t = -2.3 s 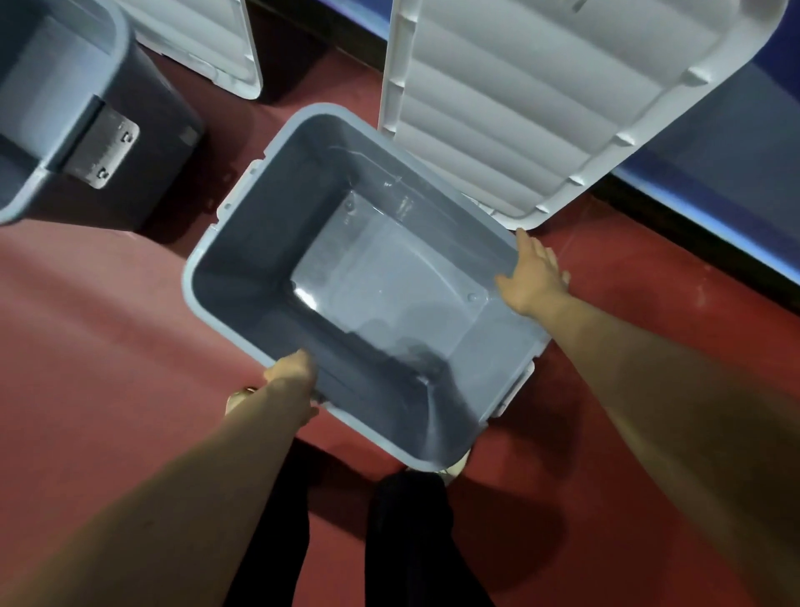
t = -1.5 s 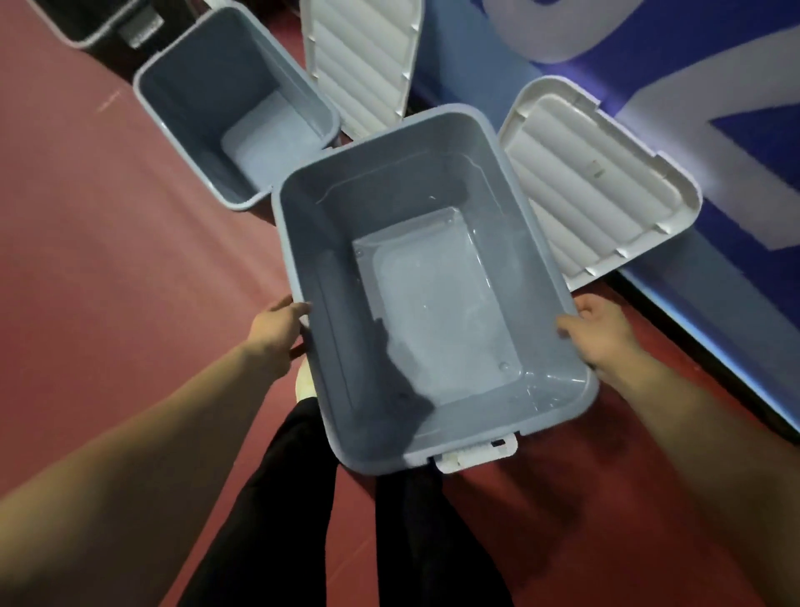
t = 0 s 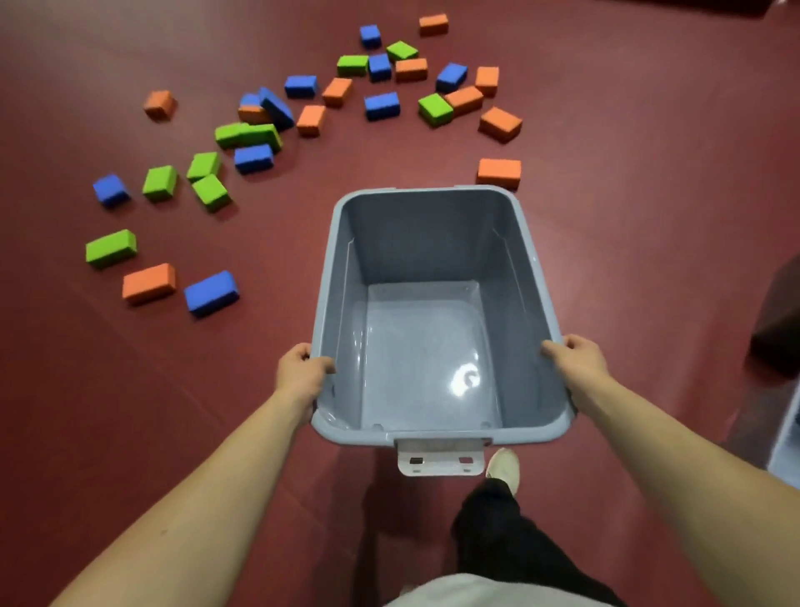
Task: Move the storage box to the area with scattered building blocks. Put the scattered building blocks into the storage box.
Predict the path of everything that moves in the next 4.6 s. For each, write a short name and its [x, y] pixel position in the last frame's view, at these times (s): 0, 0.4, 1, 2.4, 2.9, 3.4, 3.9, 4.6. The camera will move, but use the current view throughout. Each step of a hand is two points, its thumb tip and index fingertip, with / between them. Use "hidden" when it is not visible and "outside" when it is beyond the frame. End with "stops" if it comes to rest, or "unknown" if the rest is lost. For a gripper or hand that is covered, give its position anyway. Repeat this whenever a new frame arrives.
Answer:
gray plastic storage box: [438, 319] [383, 242] [310, 175] [279, 173] [291, 190] stops
left hand: [331, 373]/[325, 363] [305, 281]/[299, 273] [236, 185]/[231, 180] [262, 185]/[259, 185] [305, 184]/[306, 185] [281, 159]/[289, 168] [200, 168]/[199, 185] [119, 245]/[125, 260]
right hand: [544, 350]/[550, 356] [468, 209]/[479, 222] [360, 126]/[364, 130] [283, 122]/[281, 122] [290, 138]/[289, 139] [264, 137]/[261, 140] [209, 150]/[206, 154] [111, 218]/[106, 223]

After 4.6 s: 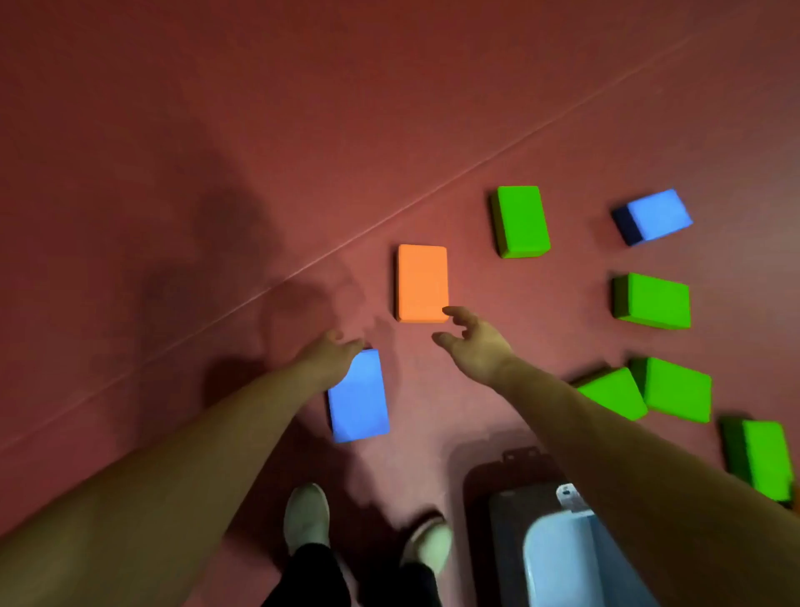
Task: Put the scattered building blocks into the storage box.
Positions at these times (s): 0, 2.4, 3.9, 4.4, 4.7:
blue foam block: [358, 395] [360, 389] outside [608, 584] [566, 543]
orange foam block: [422, 283] [421, 306] outside outside outside
left hand: [362, 341]/[344, 336] [371, 345]/[339, 341] outside/[767, 598] outside/[654, 570] [611, 600]/[607, 535]
right hand: [437, 334]/[443, 309] [427, 280]/[433, 268] outside outside outside

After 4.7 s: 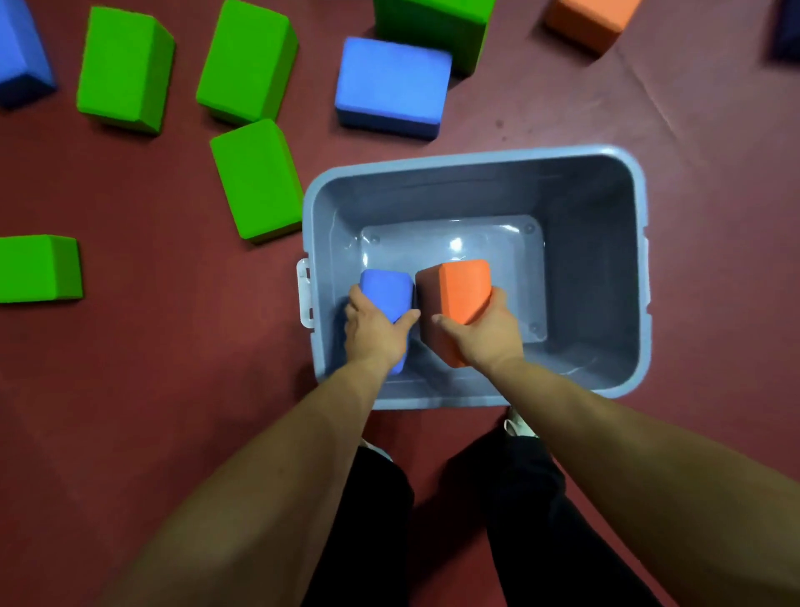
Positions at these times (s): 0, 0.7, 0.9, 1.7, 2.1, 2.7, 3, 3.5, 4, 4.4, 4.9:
blue foam block: [386, 313] [371, 329] [378, 328] [382, 336] stops
orange foam block: [454, 308] [419, 329] stops
green foam block: [258, 179] [258, 179] [258, 179] [258, 179] [258, 179] [258, 179] [262, 188] [281, 181] [276, 154] [283, 84] [439, 231]
blue foam block: [392, 86] [392, 86] [392, 86] [392, 86] [392, 86] [392, 86] [395, 86] [394, 85] [386, 29] outside [705, 143]
left hand: [418, 308]/[354, 285] [390, 322]/[339, 311] [379, 323]/[335, 306] [256, 171]/[200, 169] [229, 118]/[196, 139] [253, 182]/[218, 190] [252, 177]/[251, 208] [274, 170]/[274, 196] [246, 129]/[243, 156] [230, 46]/[253, 61] [444, 169]/[439, 172]
right hand: [434, 316]/[480, 299] [403, 335]/[437, 311] [406, 336]/[440, 308] [338, 151]/[373, 103] [305, 75]/[335, 54] [401, 103]/[433, 107] [412, 106]/[443, 117] [404, 96]/[424, 114] [418, 31]/[424, 54] outside [704, 203]/[768, 149]

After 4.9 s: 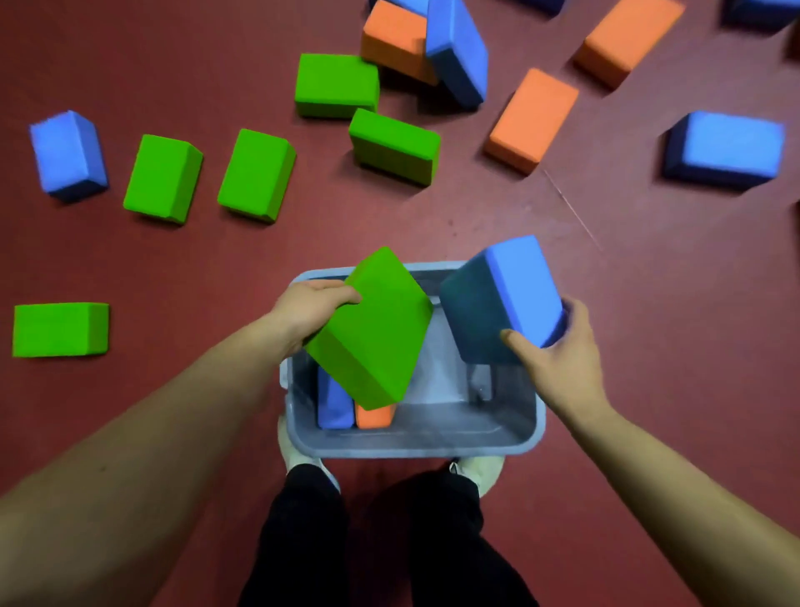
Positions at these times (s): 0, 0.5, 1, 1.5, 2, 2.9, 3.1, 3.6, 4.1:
green foam block: [372, 328] [415, 379] [409, 389] [404, 392] [408, 390] [420, 392] stops
blue foam block: [502, 300] [480, 356] [454, 380] [443, 388] [445, 386] [449, 400] stops
left hand: [362, 301]/[361, 300] [443, 340]/[415, 336] [430, 352]/[408, 352] [403, 388]/[410, 348] [413, 386]/[409, 340] [192, 204]/[196, 213] [148, 187]/[157, 203] [155, 203]/[166, 225] [151, 186]/[163, 202]
right hand: [508, 333]/[550, 299] [468, 383]/[508, 364] [444, 406]/[474, 384] [443, 408]/[461, 369] [445, 397]/[467, 355] [221, 202]/[247, 183] [202, 181]/[229, 177] [236, 197]/[252, 213] [247, 193]/[273, 210]

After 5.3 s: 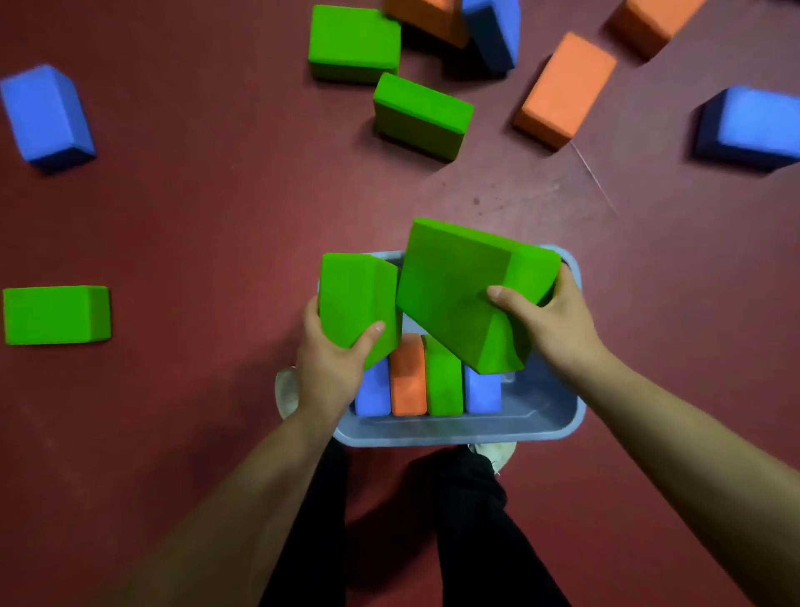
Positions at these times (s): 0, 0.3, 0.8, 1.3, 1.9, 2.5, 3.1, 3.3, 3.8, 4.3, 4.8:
green foam block: [359, 304] [365, 296] [372, 294] [370, 301] [375, 304] [371, 305] [354, 323] stops
green foam block: [475, 294] [459, 315] [426, 302] [421, 300] [413, 306] [411, 306] [399, 332] stops
left hand: [381, 321]/[329, 294] [387, 312]/[335, 289] [390, 308]/[342, 294] [390, 313]/[353, 301] [388, 311]/[358, 303] [381, 315]/[354, 312] [240, 316]/[236, 310] [97, 326]/[102, 327] outside outside [51, 303]/[87, 304]
right hand: [487, 291]/[518, 264] [454, 305]/[490, 287] [406, 288]/[441, 281] [401, 289]/[432, 281] [396, 309]/[420, 283] [401, 308]/[423, 287] [275, 305]/[303, 316] [146, 311]/[177, 316] outside outside [31, 190]/[60, 194]

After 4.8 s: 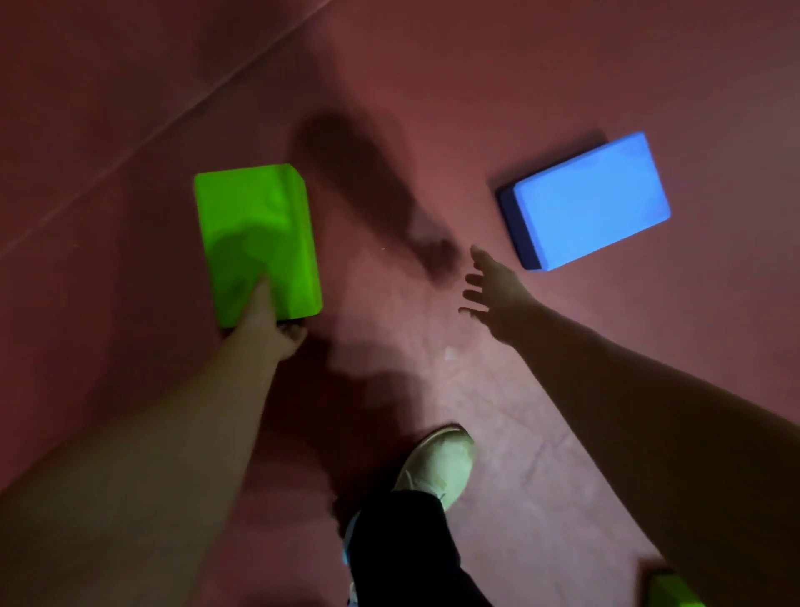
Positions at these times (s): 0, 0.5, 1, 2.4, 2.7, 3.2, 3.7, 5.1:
green foam block: [258, 244] [250, 240] [255, 224] [280, 347] [253, 588] outside outside outside
blue foam block: [585, 202] [585, 202] [589, 172] [421, 552] outside outside outside outside
left hand: [274, 272]/[287, 299] [278, 268]/[287, 294] [281, 243]/[240, 293] [210, 430]/[194, 255] outside unknown
right hand: [469, 248]/[466, 267] [541, 209]/[490, 232] [571, 189]/[541, 212] outside outside outside outside outside

